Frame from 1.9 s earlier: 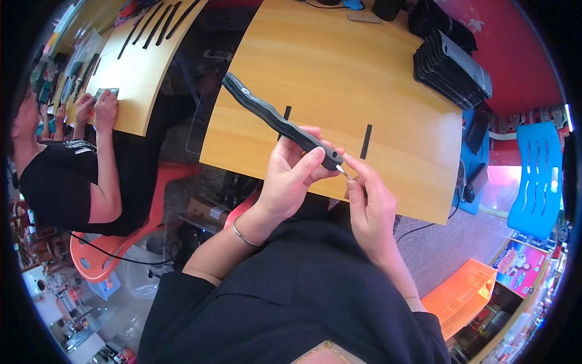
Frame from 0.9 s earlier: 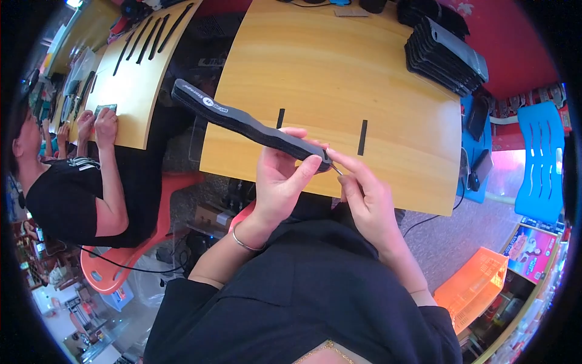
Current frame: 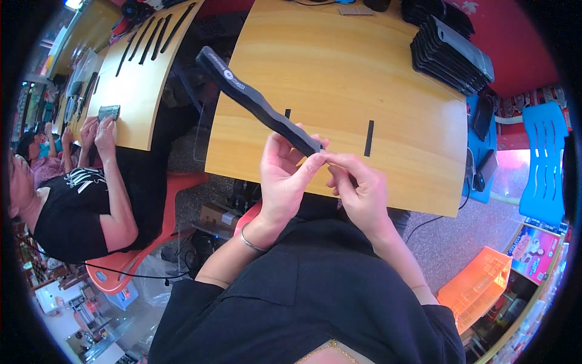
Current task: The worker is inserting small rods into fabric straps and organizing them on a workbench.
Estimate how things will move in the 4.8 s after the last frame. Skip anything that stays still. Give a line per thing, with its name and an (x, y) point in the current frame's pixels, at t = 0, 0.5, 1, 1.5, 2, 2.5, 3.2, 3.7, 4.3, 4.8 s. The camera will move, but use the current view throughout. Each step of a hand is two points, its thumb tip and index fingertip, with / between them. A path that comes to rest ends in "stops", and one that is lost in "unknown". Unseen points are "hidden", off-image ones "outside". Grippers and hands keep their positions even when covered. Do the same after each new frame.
bundle of black fabric straps: (261, 109) (282, 92) (274, 102) (295, 101) (311, 104) (292, 149) (284, 110) (290, 83) (287, 80) (275, 88)
small metal rod tool: (329, 164) (335, 163) (334, 152) (333, 140) hidden hidden hidden hidden hidden (351, 138)
black fabric strap with logo: hidden hidden hidden hidden hidden (385, 100) (389, 52) stops
left hand: (322, 154)/(303, 126) (326, 159)/(314, 113) (314, 156)/(313, 128) (312, 167)/(318, 135) (295, 145)/(308, 136) (261, 184)/(274, 184) (269, 145)/(284, 145) (285, 119)/(304, 115) (326, 111)/(328, 91) (327, 118)/(321, 97)
right hand: (334, 168)/(328, 151) (341, 164)/(334, 150) (334, 171)/(328, 149) (329, 153)/(327, 148) (302, 179)/(301, 146) (439, 73)/(435, 68) (407, 89)/(412, 76) (479, 121)/(480, 119) (418, 130)/(412, 109) (358, 146)/(353, 114)

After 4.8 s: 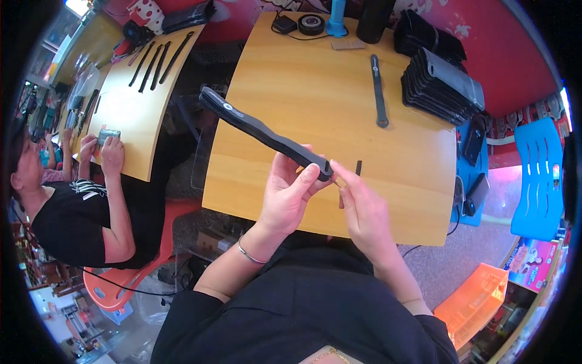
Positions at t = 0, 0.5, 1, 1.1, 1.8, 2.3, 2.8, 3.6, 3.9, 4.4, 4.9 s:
bundle of black fabric straps: (267, 136) (257, 138) (258, 137) (259, 135) (262, 140) (269, 177) (277, 149) (310, 179) (241, 195) (243, 170) (248, 164)
black fabric strap with logo: hidden hidden hidden hidden hidden hidden hidden (319, 179) (391, 40) (359, 103) (359, 103)
left hand: (315, 165)/(310, 144) (307, 166)/(300, 144) (304, 168)/(295, 147) (307, 171)/(294, 148) (308, 187)/(302, 162) (304, 218)/(303, 204) (305, 199)/(309, 180) (288, 216)/(296, 216) (230, 222)/(239, 226) (234, 190)/(250, 196) (239, 184)/(254, 188)
right hand: (343, 190)/(338, 162) (337, 191)/(330, 165) (323, 182)/(321, 166) (322, 182)/(318, 167) (313, 190)/(314, 175) (339, 178)/(343, 167) (308, 204)/(299, 195) (355, 143)/(348, 144) (451, 36)/(441, 33) (355, 129)/(353, 117) (365, 121)/(360, 112)

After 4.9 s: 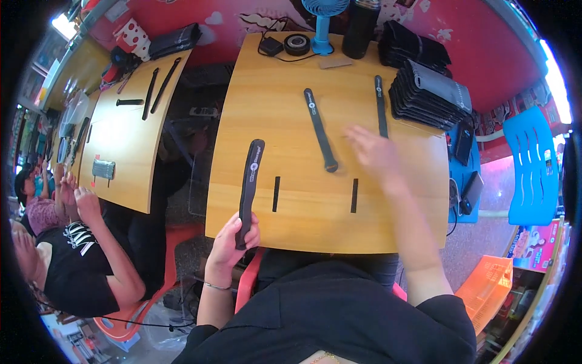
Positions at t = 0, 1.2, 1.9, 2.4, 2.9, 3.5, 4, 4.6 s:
bundle of black fabric straps: (247, 195) (271, 176) (249, 189) (236, 192) (241, 173) (242, 181) (261, 167) (276, 187)
small metal rod tool: hidden hidden (317, 227) (312, 221) (305, 212) (307, 210) (298, 224) (286, 243)
left hand: (241, 216)/(257, 218) (301, 205)/(300, 178) (290, 211)/(285, 186) (292, 212)/(281, 186) (296, 209)/(278, 178) (296, 221)/(288, 191) (295, 216)/(289, 183) (283, 249)/(297, 227)
right hand: (357, 140)/(351, 131) (344, 211)/(329, 192) (324, 228)/(314, 204) (319, 224)/(309, 202) (311, 214)/(302, 201) (315, 211)/(306, 201) (304, 225)/(307, 209) (302, 237)/(304, 232)

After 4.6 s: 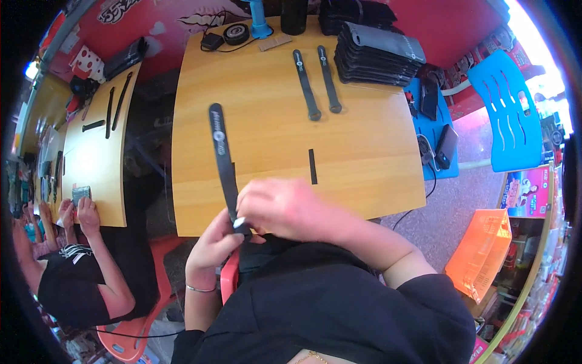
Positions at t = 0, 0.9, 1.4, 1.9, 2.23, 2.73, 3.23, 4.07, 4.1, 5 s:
bundle of black fabric straps: (226, 170) (234, 218) (186, 172) (187, 172) (196, 163) (192, 170) (183, 182) (173, 181) (174, 180) (185, 162)
small metal rod tool: (239, 222) hidden hidden hidden hidden (252, 191) (257, 191) (252, 185) (252, 184) (253, 191)
black fabric strap with logo: hidden (338, 56) (272, 118) (284, 98) (283, 90) stops
left hand: (244, 232)/(255, 207) (213, 252)/(219, 258) (191, 199)/(210, 196) (197, 193)/(214, 181) (211, 183)/(223, 169) (233, 178)/(232, 161) (235, 186)/(226, 167) (234, 182)/(219, 163) (234, 182)/(220, 163) (245, 188)/(233, 159)
right hand: (256, 214)/(254, 208) (384, 23)/(380, 20) (276, 152)/(279, 134) (288, 126)/(288, 101) (287, 114)/(284, 96) (265, 193)/(249, 168) (272, 191)/(251, 173) (264, 187)/(246, 167) (263, 187)/(245, 167) (260, 181)/(244, 171)

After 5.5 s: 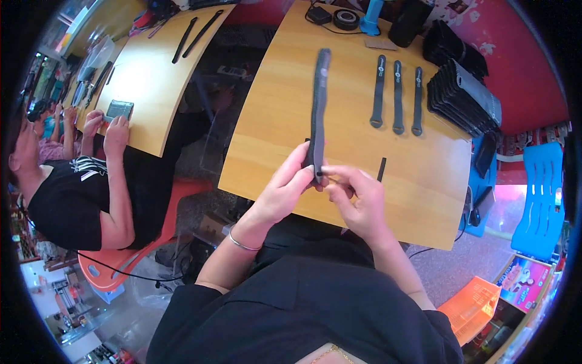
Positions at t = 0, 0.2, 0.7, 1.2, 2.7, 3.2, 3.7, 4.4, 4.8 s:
bundle of black fabric straps: (318, 116) (337, 113) (311, 113) (314, 127) (237, 131) (258, 125) (269, 129) (256, 128) (264, 116)
black fabric strap with logo: hidden hidden hidden (322, 167) (340, 102) (356, 85) stops
left hand: (315, 167)/(325, 142) (323, 168)/(330, 145) (315, 165)/(318, 144) (303, 191)/(312, 172) (248, 143)/(262, 125) (281, 153)/(283, 128) (298, 153)/(302, 135) (310, 160)/(301, 138) (322, 169)/(311, 133)
right hand: (328, 186)/(328, 169) (325, 183)/(333, 162) (316, 181)/(323, 163) (335, 158)/(334, 157) (344, 135)/(350, 114) (358, 108)/(362, 88) (332, 177)/(327, 143) (330, 182)/(324, 158) (329, 175)/(325, 161)

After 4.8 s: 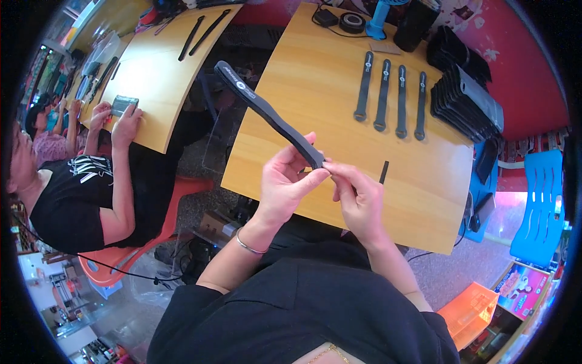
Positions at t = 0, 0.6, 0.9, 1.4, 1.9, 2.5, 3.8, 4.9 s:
bundle of black fabric straps: (271, 116) (285, 105) (303, 119) (319, 157) (308, 143) (299, 156) (232, 140) (284, 121)
black fabric strap with logo: hidden hidden hidden (312, 187) hidden hidden (324, 89) (345, 78)
left hand: (327, 170)/(317, 134) (317, 175)/(321, 138) (313, 184)/(320, 166) (298, 217)/(309, 200) (321, 204)/(325, 178) (322, 200)/(330, 185) (242, 148)/(257, 129) (326, 168)/(315, 122)
right hand: (333, 176)/(330, 162) (332, 174)/(325, 163) (338, 178)/(328, 171) (359, 176)/(351, 156) (321, 211)/(321, 187) (319, 205)/(313, 201) (324, 122)/(330, 103) (332, 183)/(341, 161)

